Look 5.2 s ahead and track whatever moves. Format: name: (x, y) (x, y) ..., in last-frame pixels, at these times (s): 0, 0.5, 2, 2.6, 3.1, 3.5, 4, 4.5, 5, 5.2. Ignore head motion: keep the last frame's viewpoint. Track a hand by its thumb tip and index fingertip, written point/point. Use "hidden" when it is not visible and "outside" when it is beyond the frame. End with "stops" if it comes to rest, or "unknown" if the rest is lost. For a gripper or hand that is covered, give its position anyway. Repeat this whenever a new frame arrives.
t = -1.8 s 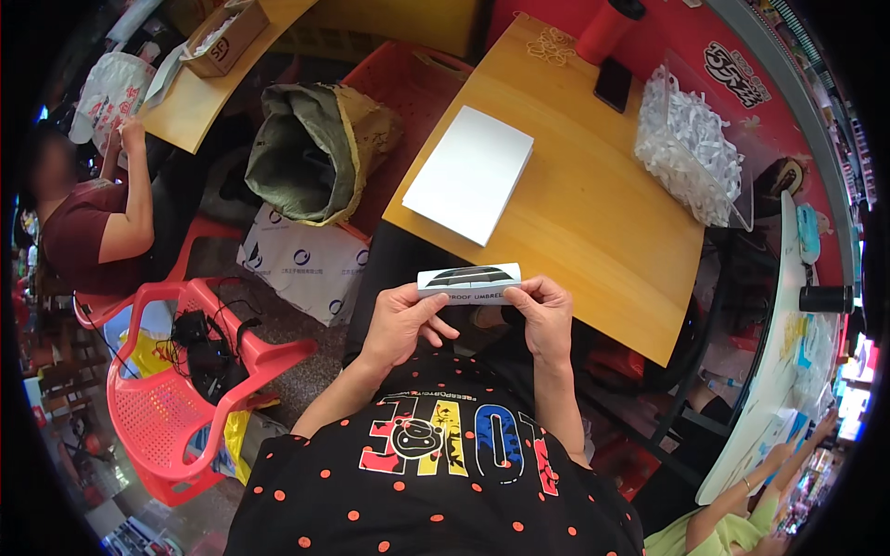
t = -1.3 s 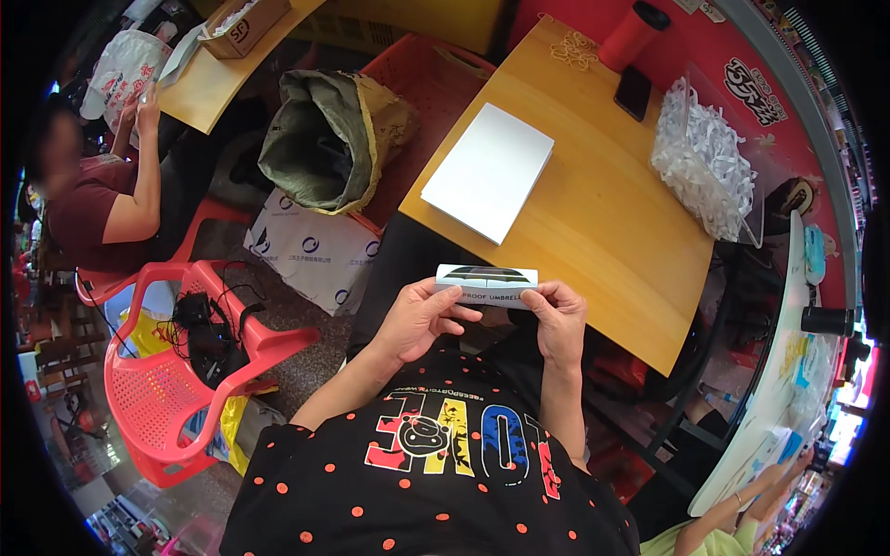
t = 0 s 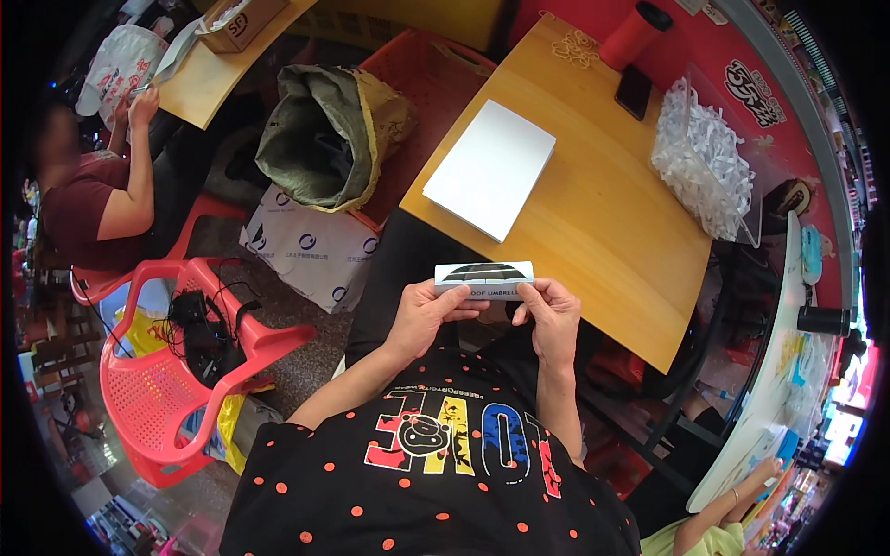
printed paper umbrella sleeve: (484, 281) (477, 268) (502, 269) (499, 277) (500, 272) (510, 278) (521, 275) (496, 246) (504, 255) (494, 254)
left hand: (464, 286)/(478, 283) (464, 289)/(471, 276) (487, 295)/(491, 281) (485, 305)/(489, 288) (483, 302)/(488, 286) (495, 307)/(500, 293) (505, 300)/(513, 281) (468, 242)/(484, 239) (480, 253)/(494, 250) (473, 254)/(485, 250)
right hand: (525, 285)/(519, 285) (523, 295)/(528, 284) (560, 283)/(563, 279) (539, 289)/(538, 295) (567, 302)/(563, 306) (553, 291)/(550, 293) (653, 349)/(656, 349) (644, 226)/(645, 228) (552, 267)/(557, 267) (545, 267)/(547, 255)

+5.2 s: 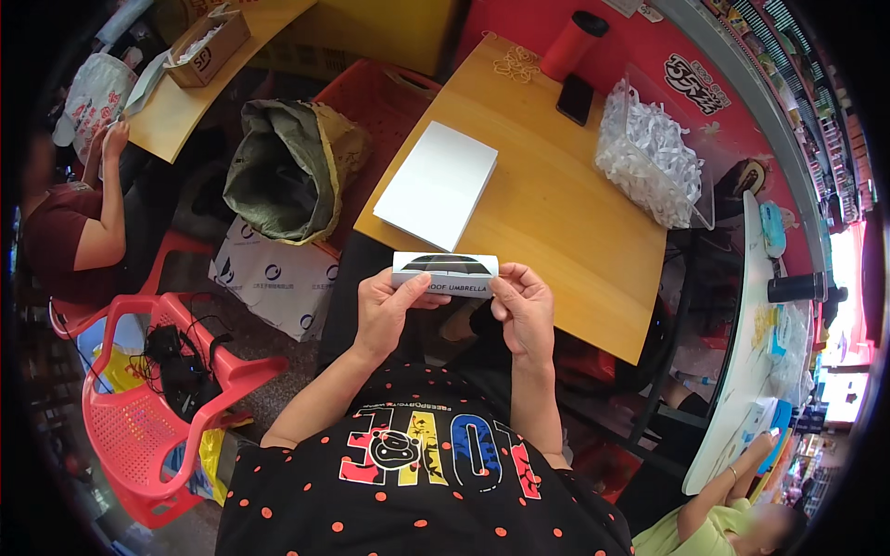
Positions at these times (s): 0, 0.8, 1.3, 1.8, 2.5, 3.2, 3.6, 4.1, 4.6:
printed paper umbrella sleeve: (445, 274) (455, 274) (271, 235) hidden hidden hidden hidden hidden hidden
printed paper umbrella sleeve: (435, 185) (435, 185) (435, 185) (435, 185) (401, 288) (444, 277) (439, 286) stops
left hand: (424, 275)/(436, 271) (439, 285)/(444, 284) (252, 242)/(262, 244) (287, 208)/(287, 198) (378, 260)/(395, 239) (376, 295)/(384, 274) (410, 309)/(423, 293) (413, 302)/(421, 293) (410, 292)/(424, 287)
right hand: (496, 281)/(497, 270) (479, 281)/(475, 273) (466, 266)/(470, 247) (442, 244)/(442, 225) (469, 336)/(466, 321) (489, 286)/(490, 283) (480, 292)/(488, 291) stops

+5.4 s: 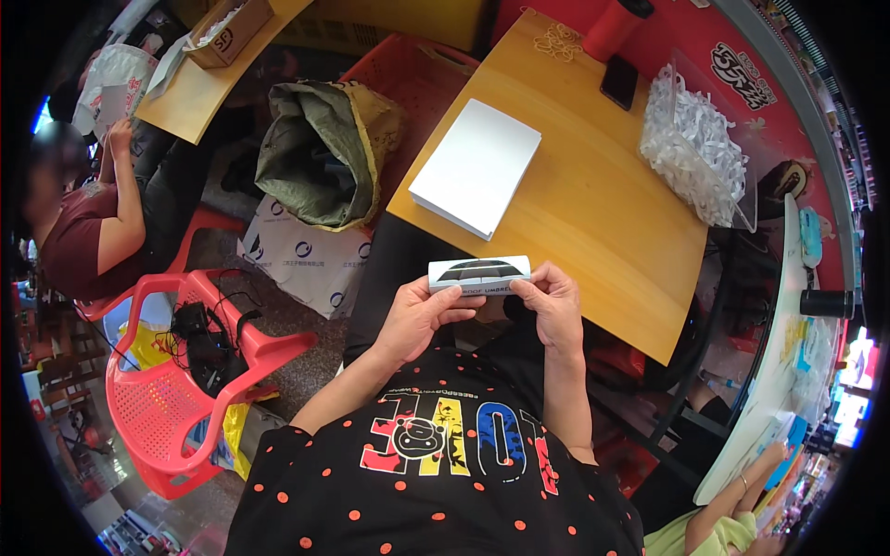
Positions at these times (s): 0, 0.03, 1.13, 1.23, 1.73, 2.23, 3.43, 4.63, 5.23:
printed paper umbrella sleeve: (478, 275) (479, 276) (490, 258) (492, 258) (489, 261) (486, 263) (485, 269) (510, 278) (486, 266)
left hand: (453, 285)/(470, 277) (454, 286)/(471, 278) (481, 283)/(489, 266) (485, 283)/(491, 268) (484, 288)/(489, 271) (475, 290)/(481, 273) (471, 297)/(474, 284) (484, 308)/(498, 289) (456, 270)/(471, 263)
right hand: (516, 281)/(528, 287) (516, 281)/(528, 287) (532, 289)/(540, 282) (533, 289)/(540, 280) (532, 287)/(540, 283) (538, 287)/(544, 281) (545, 293)/(542, 295) (498, 387)/(506, 382) (733, 146)/(741, 142)

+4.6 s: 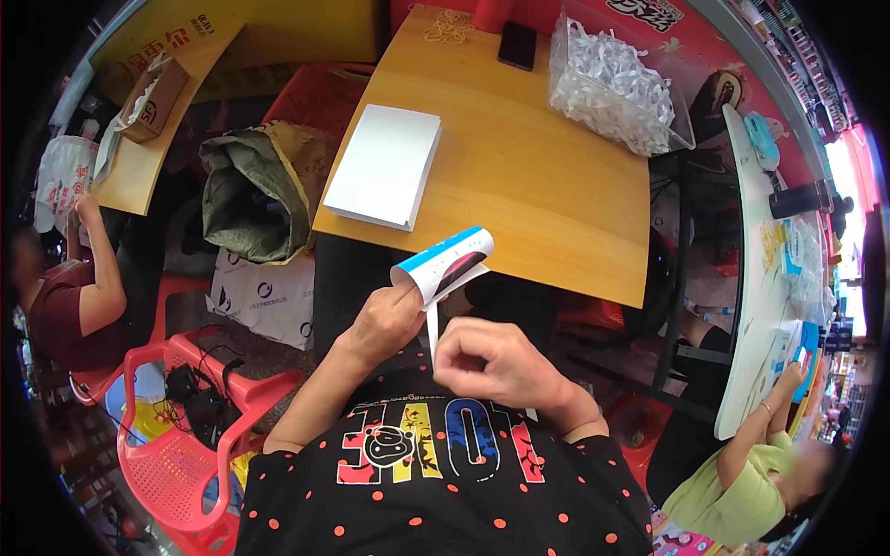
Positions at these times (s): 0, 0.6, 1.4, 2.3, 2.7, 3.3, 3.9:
printed paper umbrella sleeve: (442, 265) (408, 260) (414, 253) (421, 248) (394, 281) hidden hidden
printed paper umbrella sleeve: (384, 164) (384, 164) (384, 164) (384, 164) (384, 164) (384, 164) (374, 198)
left hand: (426, 302)/(431, 279) (377, 270)/(393, 260) (385, 262)/(402, 253) (421, 256)/(413, 247) (354, 300)/(375, 301) (243, 216)/(236, 208) (305, 231)/(340, 237)
right hand: (440, 375)/(449, 368) (644, 66)/(653, 60) (469, 247)/(473, 250) (444, 251)/(444, 241) (442, 271)/(436, 288) (404, 221)/(401, 200) (417, 238)/(402, 230)

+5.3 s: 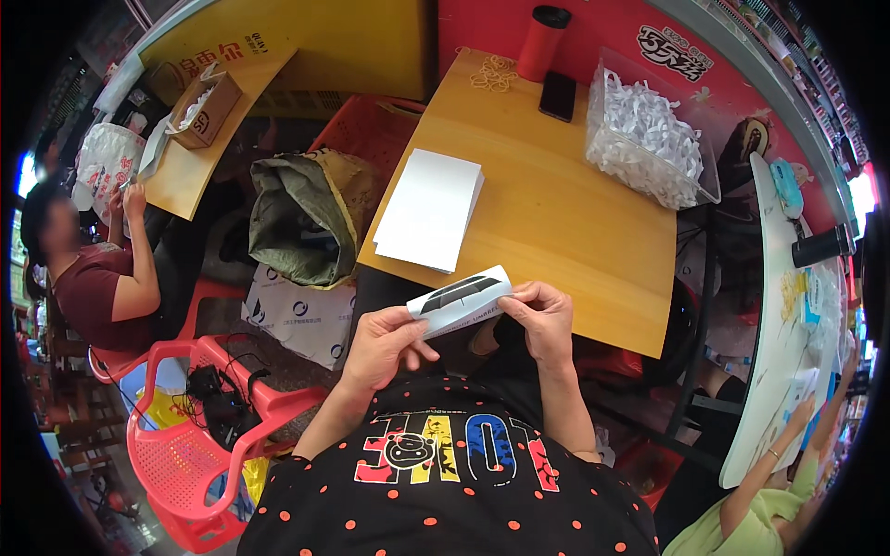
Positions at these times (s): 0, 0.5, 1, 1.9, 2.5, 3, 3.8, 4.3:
printed paper umbrella sleeve: (460, 302) (456, 294) (453, 300) (452, 300) (437, 296) (435, 290) (448, 283) (444, 284)
left hand: (423, 324)/(433, 313) (427, 318)/(431, 307) (424, 311)/(436, 309) (423, 309)/(440, 299) (420, 310)/(434, 301) (429, 313)/(430, 295) (442, 308)/(445, 291) (436, 309)/(437, 292)
right hand: (501, 303)/(510, 301) (496, 294)/(499, 290) (493, 294)/(490, 292) (489, 289)/(487, 289) (477, 297)/(481, 288) (484, 303)/(485, 297) (493, 298)/(496, 290) (503, 287)/(508, 284)

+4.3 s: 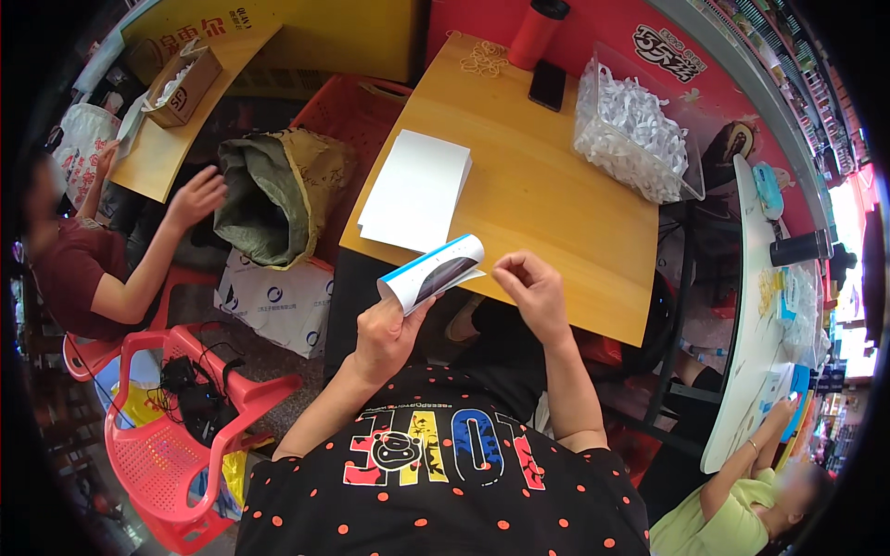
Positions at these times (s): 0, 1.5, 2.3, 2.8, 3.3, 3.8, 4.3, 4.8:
right hand: (493, 276)/(497, 273) (486, 287)/(481, 284) (480, 287)/(481, 292) (483, 283)/(482, 287) (478, 284)/(481, 276) (471, 284)/(477, 283) (479, 282)/(483, 277) (476, 285)/(475, 287)

